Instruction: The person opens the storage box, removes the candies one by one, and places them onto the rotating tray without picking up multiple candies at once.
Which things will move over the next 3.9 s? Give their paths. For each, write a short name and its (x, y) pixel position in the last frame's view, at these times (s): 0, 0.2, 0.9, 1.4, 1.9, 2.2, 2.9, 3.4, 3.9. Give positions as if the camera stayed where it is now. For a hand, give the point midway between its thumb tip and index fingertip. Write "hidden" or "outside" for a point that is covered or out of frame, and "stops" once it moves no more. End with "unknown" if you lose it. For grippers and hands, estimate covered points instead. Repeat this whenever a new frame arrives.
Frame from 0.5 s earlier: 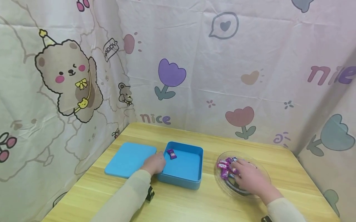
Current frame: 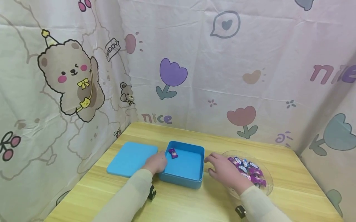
purple wrapped candy: (173, 154) (173, 154) (173, 154) (175, 155) (177, 156) (178, 157) (185, 159) (202, 158) (225, 165)
right hand: (203, 168) (192, 165) (171, 161) (164, 160) (168, 159) (174, 160) (182, 163) (198, 163) (225, 171)

